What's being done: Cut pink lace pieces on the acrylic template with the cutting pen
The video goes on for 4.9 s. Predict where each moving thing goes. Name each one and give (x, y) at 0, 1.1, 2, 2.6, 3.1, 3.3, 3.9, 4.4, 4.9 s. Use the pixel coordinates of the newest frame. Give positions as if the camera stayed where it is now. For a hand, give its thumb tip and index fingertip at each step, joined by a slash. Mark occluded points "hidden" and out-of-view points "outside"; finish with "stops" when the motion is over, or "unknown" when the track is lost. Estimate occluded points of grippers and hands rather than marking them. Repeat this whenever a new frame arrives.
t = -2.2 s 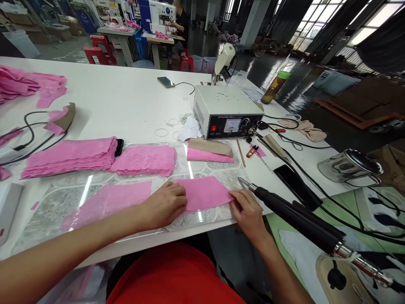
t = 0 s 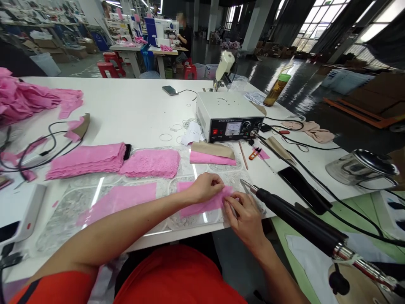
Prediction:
black cutting pen: (304, 225) (304, 225) (304, 225) (304, 225) (304, 225) (304, 225) (304, 225) (304, 225) (312, 214)
pointed pink lace piece: (120, 201) (113, 214) (123, 209) (120, 202) stops
left hand: (221, 186)/(220, 190) (90, 205)/(101, 208) (97, 224)/(107, 213) (165, 212)/(178, 202) (182, 211)/(193, 197) (182, 211)/(192, 196) (182, 212)/(193, 197) (197, 208)/(207, 195) (219, 206)/(228, 198)
right hand: (228, 203)/(224, 199) (155, 217)/(155, 219) (153, 217)/(151, 226) (222, 200)/(216, 195) (245, 204)/(238, 194) (242, 205)/(236, 195) (240, 204)/(235, 194) (258, 210)/(262, 202) (288, 200)/(297, 191)

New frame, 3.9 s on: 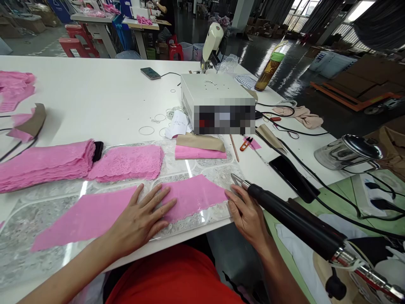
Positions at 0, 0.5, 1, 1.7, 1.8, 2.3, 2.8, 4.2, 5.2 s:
black cutting pen: (301, 221) (301, 221) (311, 215) (326, 215) (326, 215) (327, 214) (280, 226) (185, 267) (178, 273)
left hand: (166, 219)/(178, 201) (183, 213)/(194, 198) (208, 207)/(218, 196) (208, 210)/(218, 196) (208, 210)/(218, 196) (209, 210)/(218, 197) (161, 216)/(178, 208) (154, 230)/(172, 222) (155, 232)/(172, 223)
right hand: (231, 203)/(225, 192) (250, 206)/(253, 198) (281, 198)/(291, 187) (297, 208)/(290, 197) (295, 208)/(289, 196) (293, 206)/(289, 198) (300, 212)/(295, 194) (207, 230)/(200, 212) (202, 235)/(198, 222)

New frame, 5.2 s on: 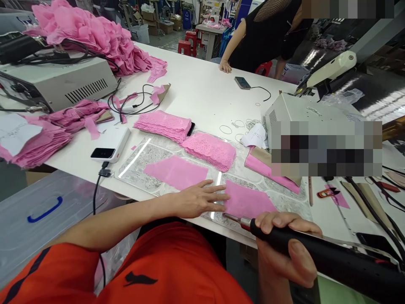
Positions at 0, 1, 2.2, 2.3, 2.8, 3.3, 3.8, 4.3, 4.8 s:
black cutting pen: (329, 255) (274, 220) (265, 210) (264, 210) (245, 198) (198, 177) (171, 164) (163, 162) (159, 161)
left hand: (210, 208)/(225, 211) (184, 199)/(195, 189) (184, 201)/(194, 189) (184, 199)/(195, 189) (147, 171)/(165, 170) (149, 167)/(167, 168) (149, 165)/(167, 168) (152, 165)/(169, 168) (153, 165)/(168, 167)
right hand: (291, 241)/(294, 228) (254, 213)/(253, 195) (241, 202)/(243, 192) (241, 202)/(242, 191) (230, 193)/(233, 173) (184, 173)/(187, 156) (159, 161)/(162, 147) (151, 160)/(153, 148) (147, 160)/(148, 149)

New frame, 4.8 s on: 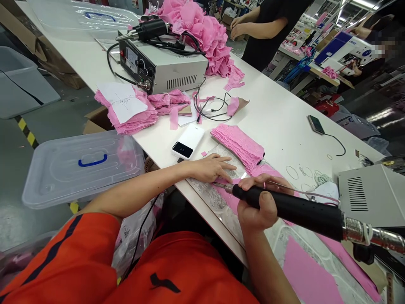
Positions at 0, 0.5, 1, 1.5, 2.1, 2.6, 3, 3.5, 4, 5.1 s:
black cutting pen: (296, 210) (293, 206) (292, 202) (358, 224) outside outside outside outside outside (330, 199)
left hand: (218, 175)/(232, 184) (216, 174)/(232, 184) (216, 174)/(231, 183) (225, 176)/(233, 180) (248, 213)/(252, 211) (258, 230)/(265, 220) (259, 231)/(266, 221) (260, 233)/(266, 221) (259, 234)/(265, 222) (233, 207)/(240, 197)
right hand: (262, 192)/(271, 182) (259, 188)/(266, 185) (258, 184)/(264, 183) (318, 197)/(329, 194) (381, 245)/(387, 240) (386, 254)/(395, 251) (378, 247)/(390, 246) (367, 240)/(376, 241) (372, 241)/(383, 242) (301, 180)/(308, 180)

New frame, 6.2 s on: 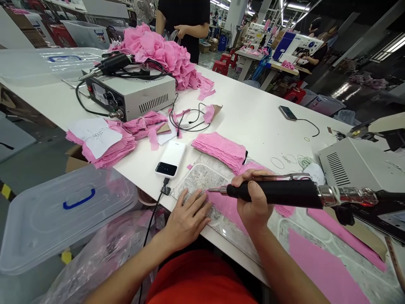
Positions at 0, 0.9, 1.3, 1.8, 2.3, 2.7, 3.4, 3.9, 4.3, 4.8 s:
black cutting pen: (280, 193) (271, 189) (303, 188) (292, 191) (289, 190) (287, 190) (305, 188) (299, 186) (297, 185) (329, 199)
right hand: (250, 182)/(255, 177) (243, 181)/(249, 179) (272, 175)/(277, 173) (262, 180)/(266, 176) (260, 180)/(264, 176) (259, 181)/(263, 178) (277, 176)/(282, 175) (271, 176)/(277, 174) (269, 175)/(275, 174) (296, 185)/(302, 184)

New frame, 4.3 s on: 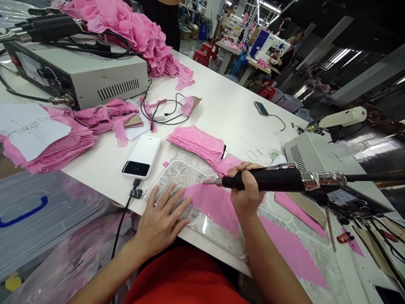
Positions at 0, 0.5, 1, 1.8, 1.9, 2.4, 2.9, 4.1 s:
black cutting pen: (267, 180) (293, 191) (289, 186) (310, 200) (310, 197) (346, 227) (347, 225) (353, 233)
left hand: (188, 216)/(192, 200) (189, 217)/(193, 200) (190, 217)/(193, 199) (186, 214)/(194, 198) (186, 214)/(194, 198) (217, 245)/(227, 230) (232, 257)/(240, 238) (233, 261)/(241, 240)
right hand: (243, 171)/(248, 171) (266, 179)/(272, 178) (262, 176)/(266, 177) (281, 186)/(286, 186) (280, 185)/(285, 186) (309, 211)/(314, 207) (310, 212)/(314, 208) (312, 220)/(314, 214)

